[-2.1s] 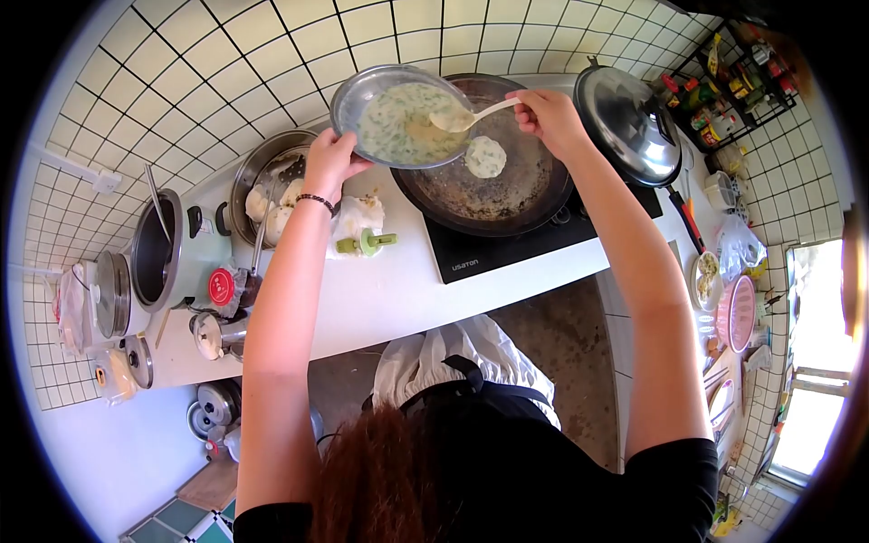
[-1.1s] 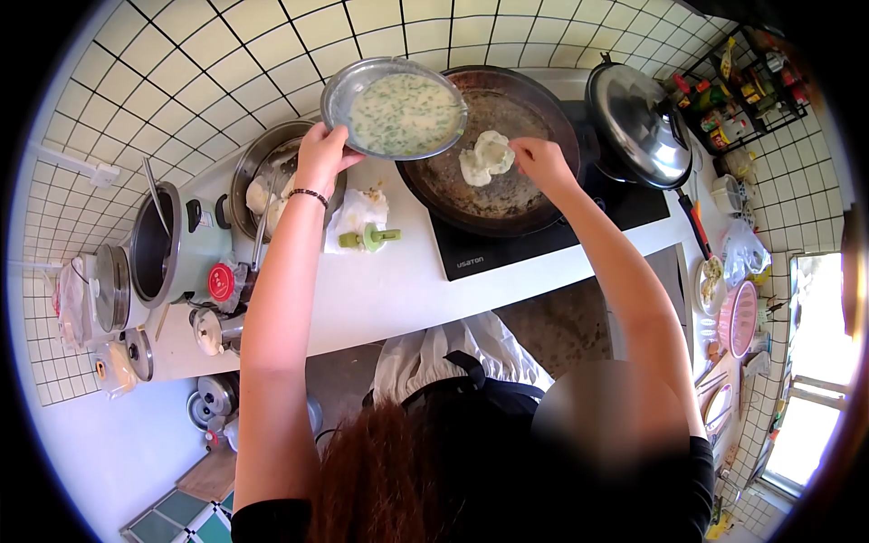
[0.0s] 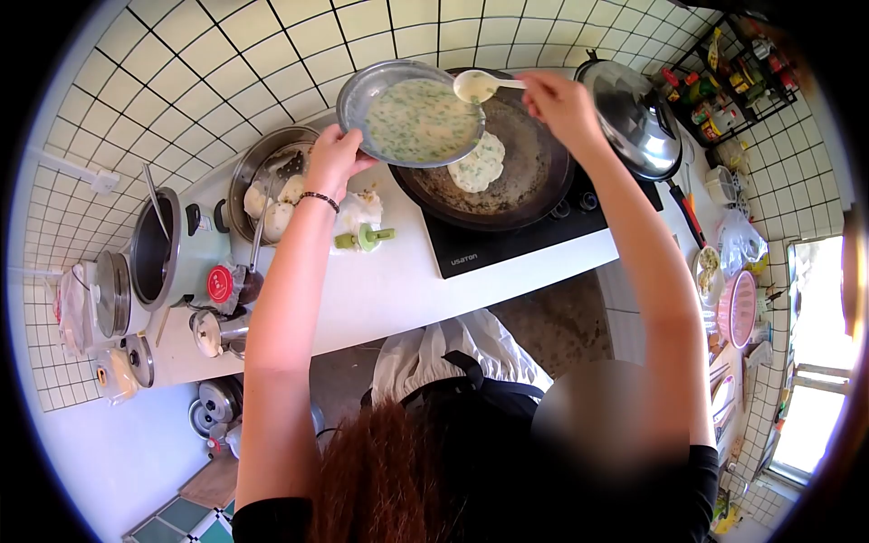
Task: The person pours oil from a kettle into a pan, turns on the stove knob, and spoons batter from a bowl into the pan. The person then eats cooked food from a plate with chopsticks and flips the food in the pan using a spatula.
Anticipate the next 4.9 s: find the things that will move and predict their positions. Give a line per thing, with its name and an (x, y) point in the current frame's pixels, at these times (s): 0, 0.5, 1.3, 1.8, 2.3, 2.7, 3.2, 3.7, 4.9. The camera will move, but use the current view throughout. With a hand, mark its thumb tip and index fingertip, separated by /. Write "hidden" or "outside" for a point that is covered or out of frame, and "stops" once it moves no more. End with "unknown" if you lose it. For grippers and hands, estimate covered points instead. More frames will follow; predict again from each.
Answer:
steel bowl of batter: (410, 114) (404, 108) (378, 105) (380, 111) (387, 110) (414, 108) (429, 109) (408, 109) (368, 135)
white plastic spoon: (492, 84) (466, 109) (494, 114) (481, 126) (514, 118) (489, 88) (486, 120) (527, 131) (505, 118)
left hand: (360, 132)/(366, 131) (355, 128)/(360, 129) (333, 127)/(338, 126) (334, 133)/(339, 130) (341, 131)/(346, 129) (367, 126)/(372, 123) (382, 126)/(388, 124) (365, 129)/(367, 132) (321, 167)/(326, 163)
right hand: (529, 85)/(519, 82) (497, 86)/(487, 95) (525, 94)/(516, 98) (491, 125)/(486, 122) (545, 103)/(537, 106) (527, 81)/(519, 80) (532, 100)/(521, 106) (566, 116)/(557, 120) (517, 128)/(512, 121)

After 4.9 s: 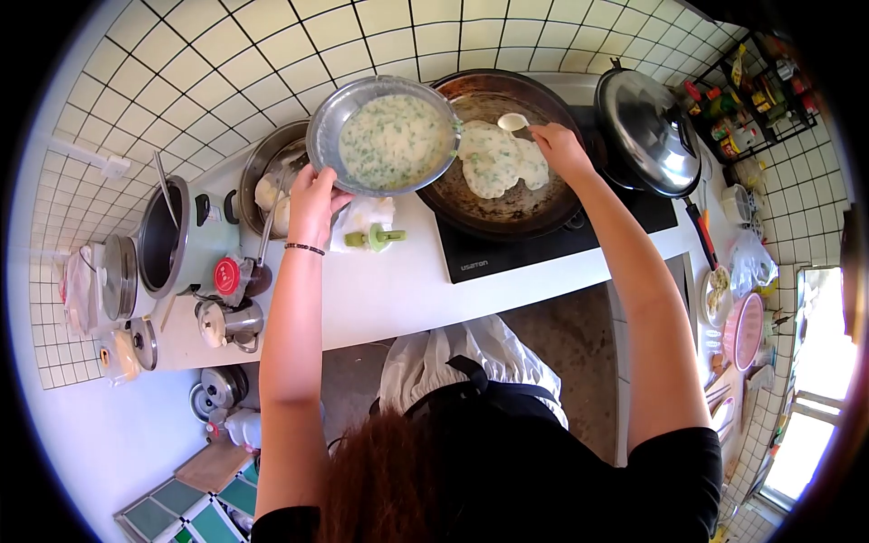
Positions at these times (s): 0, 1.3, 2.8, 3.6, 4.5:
steel bowl of batter: (383, 136) (339, 237) (316, 293) stops
white plastic spoon: (524, 124) (381, 232) (332, 308) stops
long steel spatula: (273, 212) (273, 212) (261, 199) (535, 191) (534, 185)
left hand: (333, 168)/(338, 163) (302, 291)/(305, 278) (298, 334)/(299, 335) (281, 372)/(290, 367) (320, 411)/(327, 409)
right hand: (536, 137)/(532, 129) (385, 283)/(367, 271) (247, 225)/(249, 218) (565, 291)/(564, 310) (567, 222)/(561, 205)

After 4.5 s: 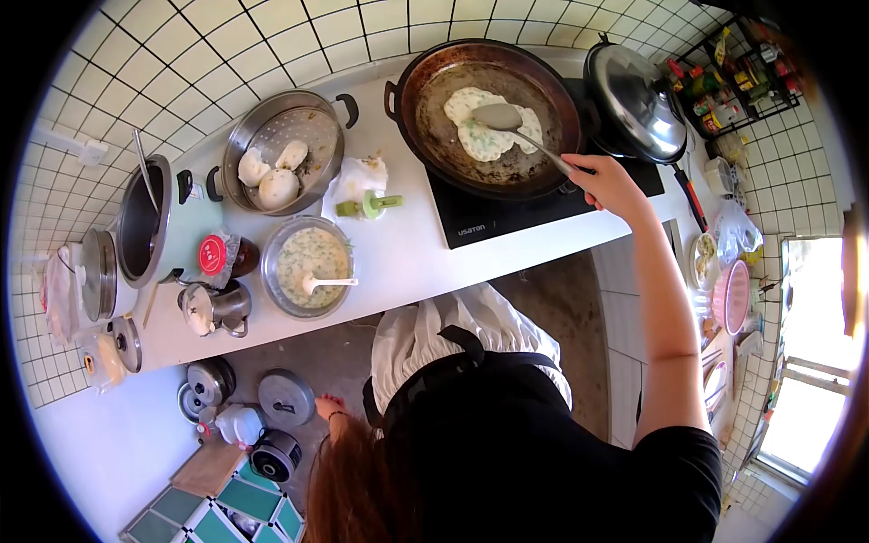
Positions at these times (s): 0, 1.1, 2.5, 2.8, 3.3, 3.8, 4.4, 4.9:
long steel spatula: (535, 144) (541, 173) (560, 157) (574, 154) (528, 139) (517, 137) (507, 139) (526, 118)
left hand: (315, 397)/(322, 394) (322, 388)/(331, 386) (333, 388)/(341, 386) (338, 383)/(347, 381) (343, 382)/(351, 381) (341, 388)/(350, 387) stops
right hand: (574, 175)/(565, 161) (593, 213)/(581, 194) (603, 208)/(602, 185) (609, 201)/(606, 187) (559, 173)/(557, 161) (551, 174)/(552, 161) (549, 168)/(547, 157) (569, 145)/(564, 138)

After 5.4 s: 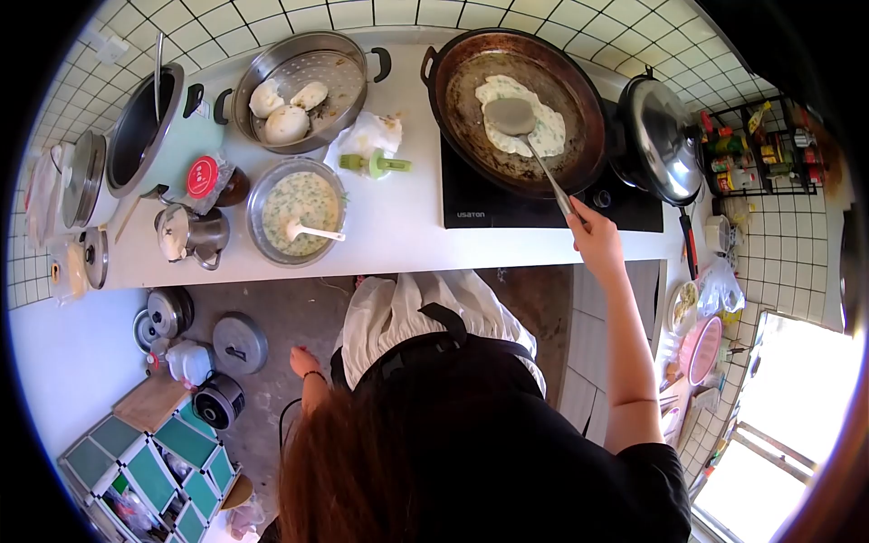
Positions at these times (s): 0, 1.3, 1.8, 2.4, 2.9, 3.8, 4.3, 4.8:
long steel spatula: (539, 162) (584, 189) (589, 181) (624, 182) (615, 175) (614, 155) (609, 141) (620, 139)
left hand: (294, 346)/(303, 346) (297, 334)/(305, 336) (333, 292)/(338, 309) (397, 267)/(397, 287) (419, 274)/(420, 294) (426, 290)/(430, 306) stops
right hand: (571, 218)/(573, 202) (623, 249)/(624, 228) (630, 236)/(629, 215) (665, 232)/(664, 211) (661, 215)/(655, 197) (666, 187)/(658, 173) (662, 179)/(654, 165) (664, 175)/(657, 165)

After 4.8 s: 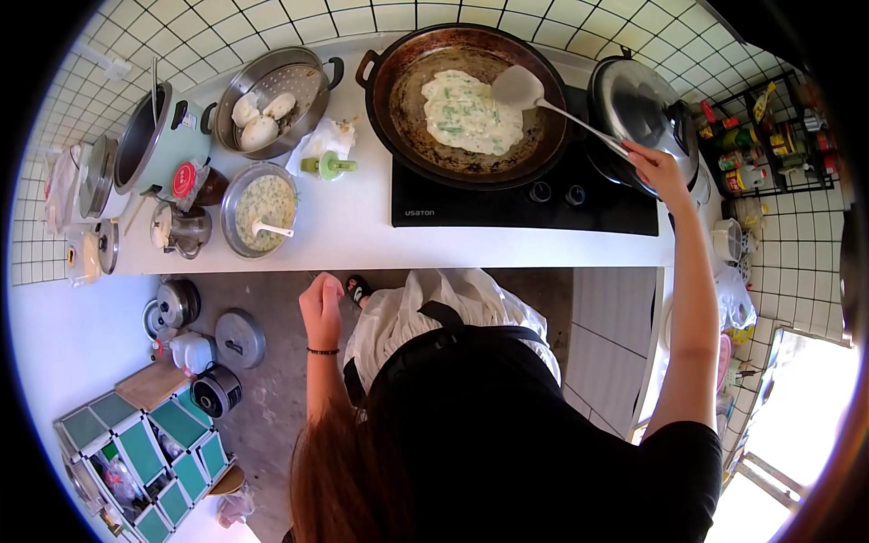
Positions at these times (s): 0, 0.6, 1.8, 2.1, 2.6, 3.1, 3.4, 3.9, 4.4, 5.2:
long steel spatula: (572, 118) (538, 117) (552, 155) (532, 170) (499, 185) (478, 195) (492, 168) (474, 198) (431, 200) (413, 204)
left hand: (329, 277)/(338, 296) (328, 279)/(336, 297) (336, 268)/(343, 286) (336, 256)/(339, 274) (306, 236)/(305, 255) (301, 233)/(299, 252) (300, 233)/(299, 251) (308, 236)/(306, 254) (303, 244)/(299, 262) (272, 251)/(271, 266)
right hand: (628, 155)/(621, 145) (595, 144)/(588, 135) (594, 223)/(594, 207) (544, 242)/(543, 226) (492, 241)/(506, 229) (477, 263)/(497, 243) (484, 225)/(503, 207) (463, 266)/(486, 247) (436, 276)/(449, 254) (435, 291)/(417, 275)

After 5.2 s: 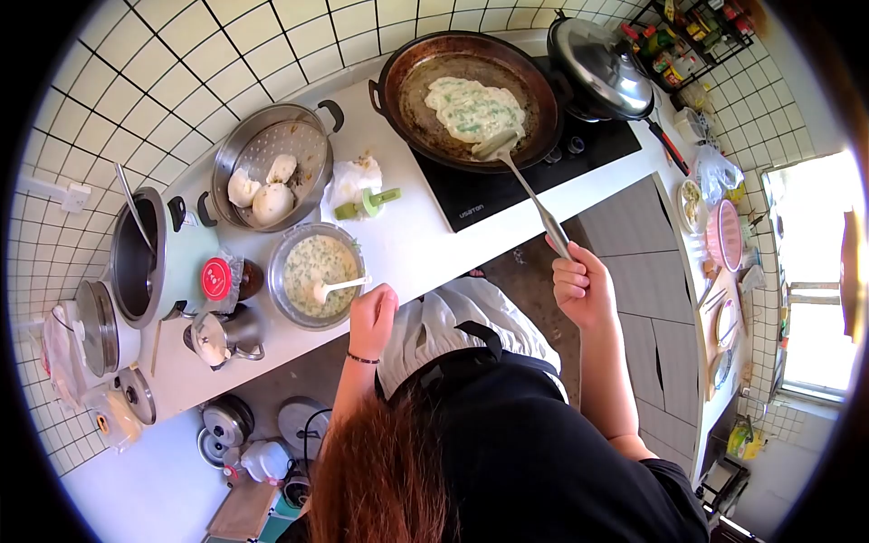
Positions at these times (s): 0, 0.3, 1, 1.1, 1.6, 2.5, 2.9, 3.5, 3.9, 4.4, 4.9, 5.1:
long steel spatula: (525, 186) (528, 183) (528, 180) (530, 181) (548, 184) (645, 212) (743, 276) (742, 249) (738, 225) (732, 222) (708, 231) (699, 231)
pair of dark gold-tipped chopsticks: hidden hidden hidden hidden hidden (729, 335) (729, 335) (729, 335) (730, 334) (726, 326) (706, 234) (700, 231)
left hand: (390, 292)/(391, 309) (391, 289)/(391, 304) (387, 281)/(388, 299) (389, 280)/(390, 297) (388, 280)/(389, 297) (633, 283)/(628, 295) (723, 311)/(717, 318) (730, 275)/(726, 283) (731, 253)/(727, 260) (731, 255)/(727, 262) (715, 268)/(712, 273) (708, 270)/(706, 275)
right hand: (575, 244)/(557, 238) (571, 235)/(547, 231) (572, 230)/(548, 229) (572, 229)/(549, 227) (577, 229)/(572, 239) (614, 309)/(604, 300) (782, 423)/(773, 432) (807, 378)/(800, 384) (749, 339)/(753, 331) (745, 319)/(746, 318) (736, 231)/(732, 232) (730, 224)/(725, 225)

